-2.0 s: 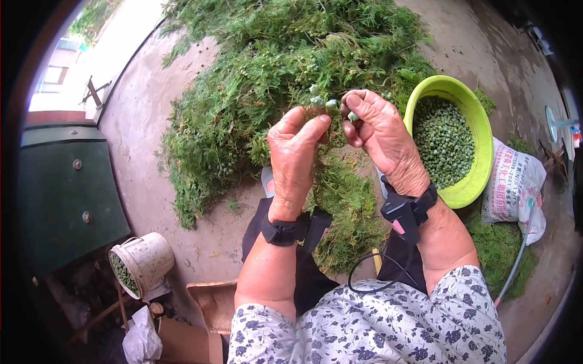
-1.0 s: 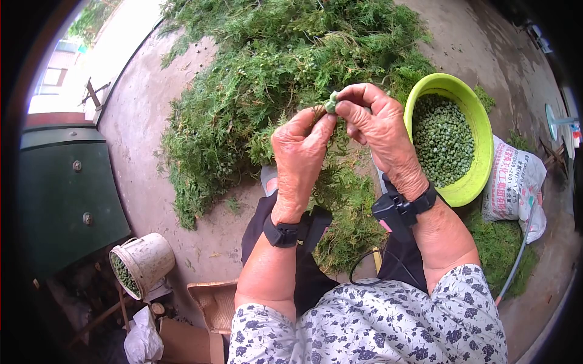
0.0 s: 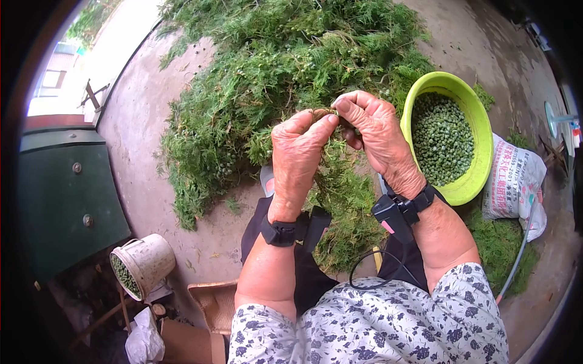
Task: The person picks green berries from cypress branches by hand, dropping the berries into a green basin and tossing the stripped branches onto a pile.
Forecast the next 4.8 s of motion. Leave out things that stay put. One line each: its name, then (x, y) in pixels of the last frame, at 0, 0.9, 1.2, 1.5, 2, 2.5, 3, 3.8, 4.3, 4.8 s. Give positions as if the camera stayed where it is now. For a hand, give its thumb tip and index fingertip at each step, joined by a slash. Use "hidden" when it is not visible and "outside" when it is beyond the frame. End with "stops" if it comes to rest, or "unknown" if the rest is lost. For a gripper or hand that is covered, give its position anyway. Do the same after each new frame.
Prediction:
cypress branch: (326, 136) (302, 138) (287, 159) (282, 170) (305, 182) (321, 147) (333, 154) (310, 137) (308, 125) (330, 127)
left hand: (333, 119)/(333, 114) (280, 112)/(289, 100) (252, 107)/(268, 116) (232, 120)/(256, 109) (269, 140)/(287, 136) (387, 205)/(378, 193) (305, 115)/(297, 108) (290, 117)/(291, 111) (300, 99)/(299, 93) (327, 101)/(317, 108)
right hand: (342, 98)/(339, 108) (516, 111)/(497, 110) (504, 111)/(511, 116) (489, 94)/(484, 90) (328, 131)/(330, 147) (335, 167)/(324, 150) (329, 139)/(320, 128) (354, 96)/(344, 85) (335, 114)/(328, 119) (356, 77)/(348, 79)

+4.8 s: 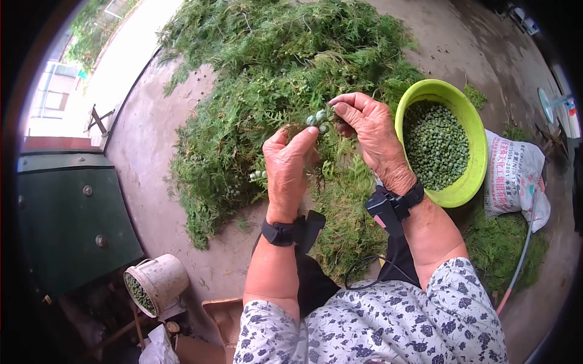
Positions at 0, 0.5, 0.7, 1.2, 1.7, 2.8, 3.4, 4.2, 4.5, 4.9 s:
cypress branch: (319, 150) (315, 161) (312, 161) (314, 164) (315, 165) (329, 158) (326, 158) (328, 120) (326, 112) (315, 122)
handful of green berries: hidden hidden (327, 122) (321, 134) (330, 140) (451, 100) hidden hidden hidden hidden
left hand: (314, 128)/(306, 136) (310, 135)/(308, 134) (309, 134)/(308, 133) (304, 134)/(303, 134) (305, 134)/(304, 133) (323, 138)/(322, 141) (314, 131)/(313, 133) (237, 132)/(240, 123) (249, 126)/(269, 118) (259, 124)/(273, 122)
right hand: (338, 105)/(332, 106) (337, 104)/(332, 104) (309, 126)/(309, 122) (328, 102)/(323, 114) (320, 119)/(315, 125) (475, 92)/(455, 91) (359, 146)/(342, 119) (344, 133)/(332, 128) (337, 131)/(327, 122) (332, 142)/(321, 135)

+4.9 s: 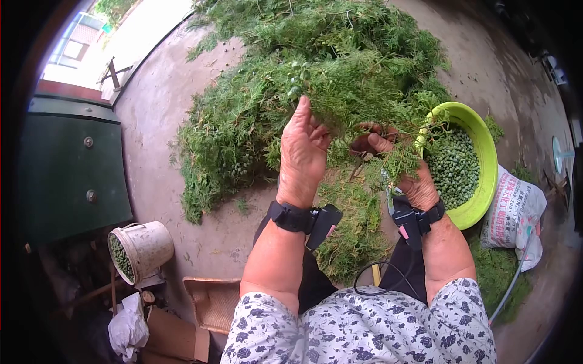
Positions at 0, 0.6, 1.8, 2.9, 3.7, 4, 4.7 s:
cypress branch: (360, 114) (348, 120) (317, 117) (355, 125) (350, 135) stops
left hand: (299, 102)/(313, 104) (299, 104)/(305, 99) (279, 106)/(278, 98) (357, 124)/(358, 109) (360, 131)/(361, 127) (355, 127)/(355, 126) (356, 134)/(354, 116)
right hand: (376, 138)/(363, 129) (373, 142)/(364, 130) (367, 130)/(361, 120) (370, 123)/(363, 108) (366, 121)/(360, 111) (373, 114)/(371, 108) (359, 132)/(370, 100)

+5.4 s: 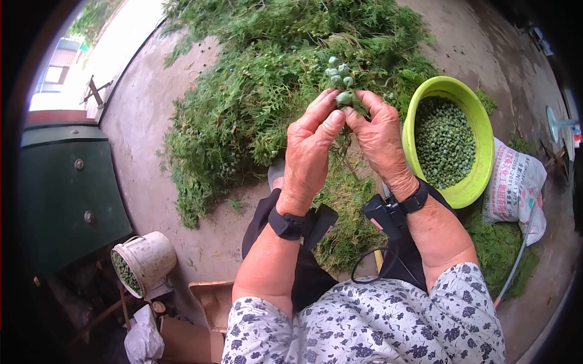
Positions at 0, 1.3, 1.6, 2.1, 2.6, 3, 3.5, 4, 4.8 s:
cypress branch: (339, 123) (316, 125) (321, 124) (328, 128) (333, 126) (334, 131) (332, 130) (335, 129) (337, 139)
handful of green berries: hidden hidden (349, 98) (363, 93) (362, 95) (362, 97) (361, 100) hidden hidden
left hand: (335, 113)/(335, 92) (318, 110)/(314, 97) (321, 109)/(320, 98) (331, 113)/(333, 103) (337, 114)/(337, 102) (341, 116)/(342, 110) (338, 115)/(339, 107) (342, 119)/(341, 111) (344, 122)/(345, 117)
right hand: (342, 111)/(344, 96) (353, 91)/(338, 102) (351, 93)/(343, 93) (370, 87)/(360, 86) (350, 99)/(343, 106) (346, 102)/(340, 109) (371, 83)/(352, 91) (354, 98)/(342, 100) (347, 99)/(343, 104)

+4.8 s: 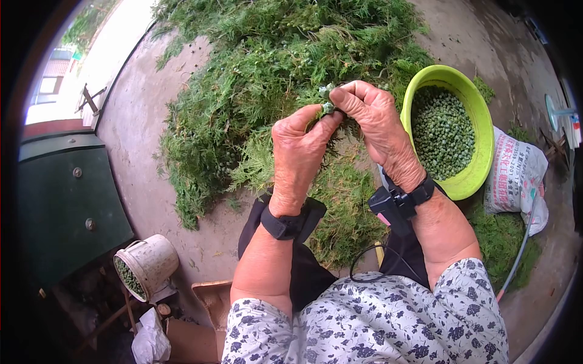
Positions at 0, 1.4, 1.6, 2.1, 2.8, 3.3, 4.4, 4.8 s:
cypress branch: (326, 135) (320, 131) (323, 133) (327, 136) (325, 138) (309, 136) (276, 137) (266, 132)
handful of green berries: hidden (350, 115) (353, 108) (348, 118) (355, 112) (361, 107) hidden hidden
left hand: (333, 117)/(334, 111) (329, 114)/(327, 111) (336, 113)/(334, 109) (330, 109)/(332, 103) (333, 116)/(331, 110) (306, 100)/(313, 98) (243, 95)/(264, 85) (208, 101)/(226, 89)
right hand: (334, 93)/(331, 98) (353, 89)/(345, 92) (352, 83)/(346, 82) (346, 91)/(338, 101) (336, 97)/(332, 100) (365, 79)/(348, 84) (467, 74)/(453, 72) (322, 163)/(333, 151)

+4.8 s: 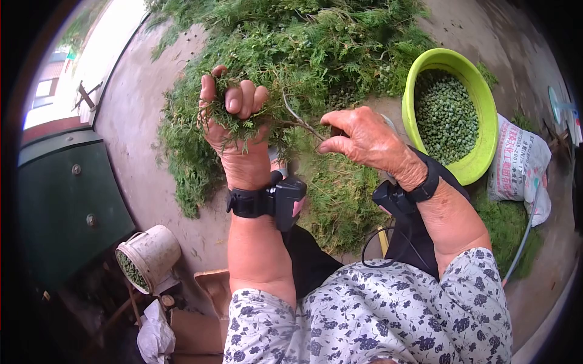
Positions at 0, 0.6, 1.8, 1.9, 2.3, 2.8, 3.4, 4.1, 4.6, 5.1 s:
cypress branch: (264, 114) (314, 86) (264, 107) (274, 157) outside hidden hidden hidden hidden hidden
small cypress sprig: hidden hidden hidden hidden hidden hidden (246, 131) (246, 131) (257, 115) (284, 268)
left hand: (201, 81)/(219, 67) (178, 84)/(206, 67) (166, 106)/(177, 98) (159, 113)/(168, 104) (141, 134)/(149, 126) (144, 134)/(151, 127) (333, 143)/(333, 137) (332, 126)/(333, 127) (359, 149)/(355, 149) (252, 188)/(275, 154)
right hand: (323, 143)/(334, 131) (368, 75)/(362, 72) (345, 122)/(340, 118) (351, 149)/(350, 148) (285, 35)/(287, 28) (274, 105)/(271, 103) (322, 151)/(323, 151) (270, 107)/(270, 105) (301, 97)/(295, 95) (333, 192)/(323, 176)

